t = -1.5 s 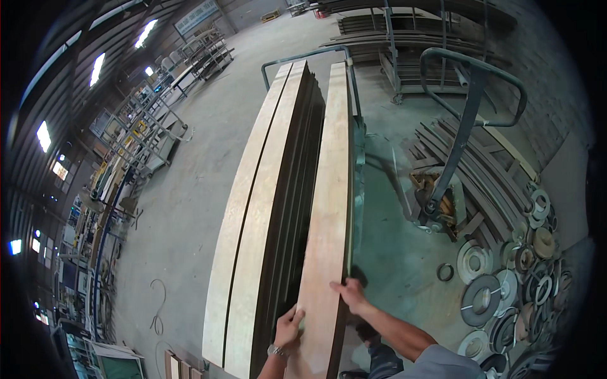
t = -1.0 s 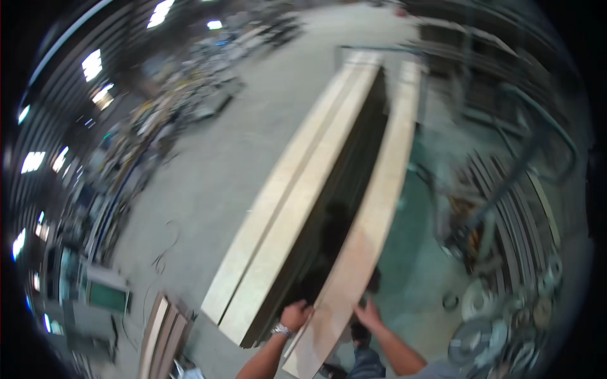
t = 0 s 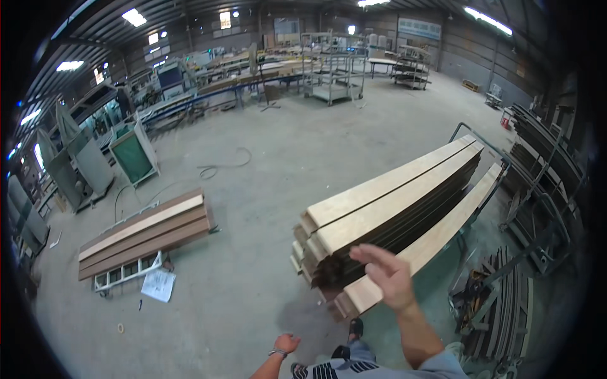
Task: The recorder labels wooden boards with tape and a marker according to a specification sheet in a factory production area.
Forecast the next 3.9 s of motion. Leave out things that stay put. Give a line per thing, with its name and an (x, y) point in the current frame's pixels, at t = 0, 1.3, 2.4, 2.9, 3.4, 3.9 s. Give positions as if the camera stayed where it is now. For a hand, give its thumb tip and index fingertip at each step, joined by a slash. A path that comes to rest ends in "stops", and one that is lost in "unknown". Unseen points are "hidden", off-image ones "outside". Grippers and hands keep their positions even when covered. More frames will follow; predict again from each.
left hand: (301, 338)/(292, 335) (176, 348)/(184, 353) (119, 278)/(119, 279) (106, 262)/(105, 263) (105, 275)/(106, 279) (104, 271)/(104, 274)
right hand: (367, 268)/(363, 250) (162, 252)/(161, 253) (143, 244)/(145, 246) (135, 239)/(137, 242) (132, 259)/(134, 260) (125, 252)/(129, 255)

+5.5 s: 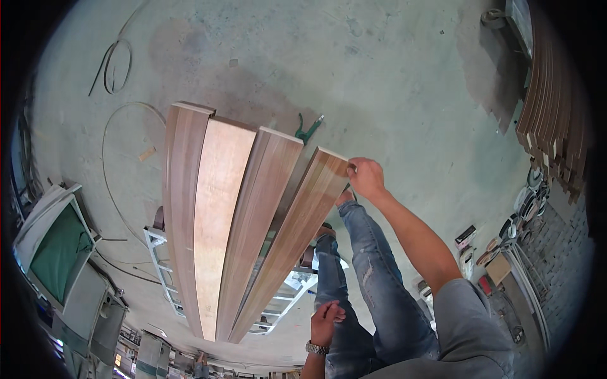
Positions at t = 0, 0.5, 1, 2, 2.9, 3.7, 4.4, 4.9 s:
long brown wooden boards: (287, 246) (274, 258) (280, 258) (216, 231) stops
long brown wooden board: (180, 210) (180, 210) (180, 210) (192, 235) (167, 213) (152, 205) (151, 214) (148, 217)
left hand: (332, 306)/(336, 303) (279, 274)/(278, 273) (311, 241)/(298, 240) (183, 207)/(182, 205) (177, 137)/(177, 139) (160, 140)/(174, 157) (152, 144)/(171, 168) (152, 146)/(173, 168)
right hand: (351, 172)/(350, 161) (327, 155)/(334, 149) (343, 141)/(351, 132) (225, 102)/(233, 83) (213, 118)/(229, 101) (203, 132)/(216, 120) (206, 113)/(209, 120) (176, 125)/(186, 126)

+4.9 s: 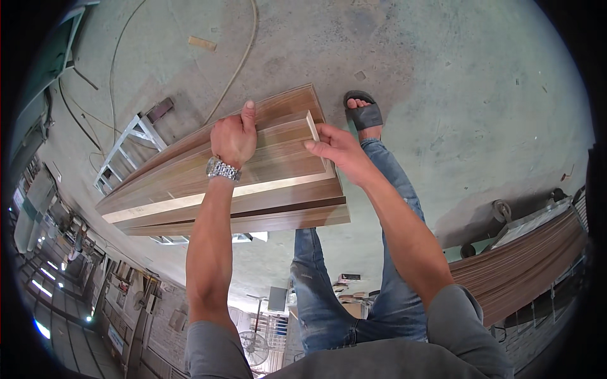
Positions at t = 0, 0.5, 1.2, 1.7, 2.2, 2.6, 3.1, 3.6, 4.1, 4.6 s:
long brown wooden board: (199, 176) (201, 167) (199, 151) (158, 182) (168, 192) (207, 223) (227, 215) (240, 218) (247, 214) (247, 215)
left hand: (250, 101)/(244, 130) (216, 163)/(211, 159) (304, 224)/(305, 222) (175, 225)/(190, 203) (159, 229)/(161, 211) (212, 256)/(219, 234) (228, 239)/(238, 219) (300, 233)/(307, 228) (319, 222)/(323, 217) (313, 222)/(319, 220)
right hand: (309, 142)/(305, 136) (312, 137)/(314, 124) (321, 103)/(338, 98) (344, 163)/(354, 146) (375, 225)/(382, 203) (457, 213)/(458, 210) (445, 206)/(448, 199) (352, 211)/(358, 195) (334, 216)/(331, 201) (333, 212)/(332, 203)

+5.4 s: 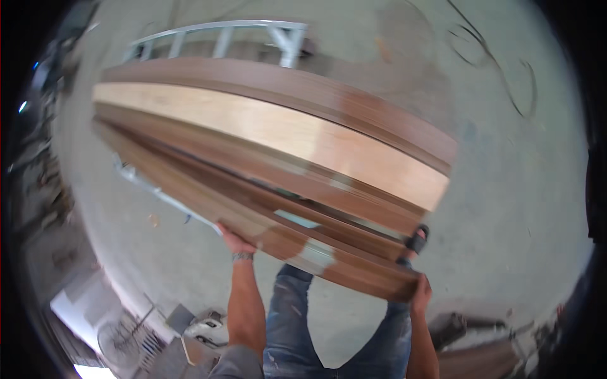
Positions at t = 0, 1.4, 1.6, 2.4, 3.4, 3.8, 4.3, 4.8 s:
long brown wooden board: (232, 210) (287, 106) (314, 118) (299, 106) (291, 97) (297, 89) stops
left hand: (217, 223)/(232, 213) (291, 108)/(305, 107) (292, 102)/(298, 112) (427, 130)/(418, 119) (424, 128)/(416, 118) (412, 139)/(406, 133) (371, 178)/(363, 184) (335, 213)/(332, 215)
right hand: (423, 275)/(418, 274) (506, 187)/(501, 188) (484, 169)/(480, 179) (430, 170)/(416, 169) (431, 168)/(426, 167) (410, 194)/(404, 191) (400, 200)/(396, 195) (395, 226)/(391, 225)

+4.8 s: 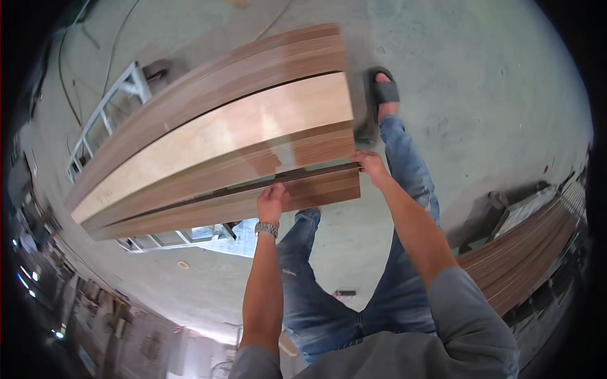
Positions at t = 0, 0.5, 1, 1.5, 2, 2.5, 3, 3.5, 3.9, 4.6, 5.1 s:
long brown wooden boards: (232, 207) (206, 219) (214, 227) (202, 222) (206, 220) (195, 314) (173, 304) (181, 333) (139, 340) hidden (254, 358)
long brown wooden board: (223, 174) (195, 183) (201, 200) (192, 131) stops
left hand: (279, 183)/(282, 184) (264, 232)/(269, 232) (311, 218)/(316, 220) (286, 230)/(289, 231) (254, 248)/(256, 248) (210, 294)/(216, 289) (154, 283)/(161, 271) (172, 326)/(178, 312) outside/(154, 376) outside outside/(197, 375)
right hand: (355, 155)/(352, 155) (356, 145)/(357, 142) (364, 169)/(368, 173) (362, 174)/(370, 172) (369, 183)/(374, 181) (372, 341)/(380, 339) outside outside (377, 329)/(379, 318) unknown

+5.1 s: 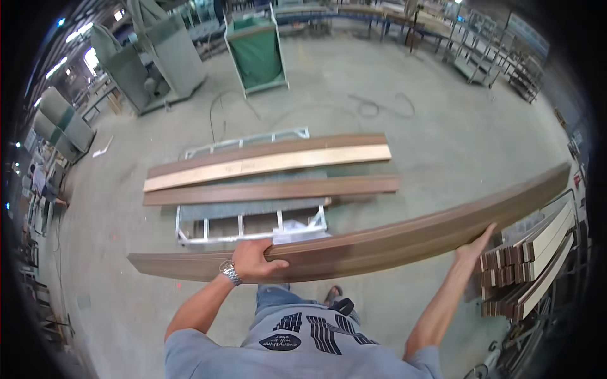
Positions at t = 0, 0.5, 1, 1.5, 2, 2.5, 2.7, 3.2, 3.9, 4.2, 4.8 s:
long brown wooden boards: (351, 253) (289, 295) (281, 253) (284, 248) stops
long brown wooden board: (270, 190) (270, 190) (270, 190) (270, 190) (270, 190) (270, 190) (270, 190) (254, 199) (256, 204) stops
left hand: (285, 267)/(266, 255) (232, 264)/(222, 261) (239, 229)/(231, 233) (234, 232)/(229, 227) (251, 249)/(248, 238) (255, 263)/(255, 260) (237, 237)/(236, 230) (228, 210)/(236, 193) (251, 249)/(248, 247) (265, 276)/(263, 273) (230, 254)/(227, 251)
right hand: (496, 222)/(485, 213) (368, 254)/(361, 255) (333, 220)/(330, 223) (327, 229)/(333, 237) (291, 267)/(292, 271) (237, 289)/(242, 291) (255, 270)/(262, 269) (278, 205)/(271, 189) (294, 216)/(299, 208) stops

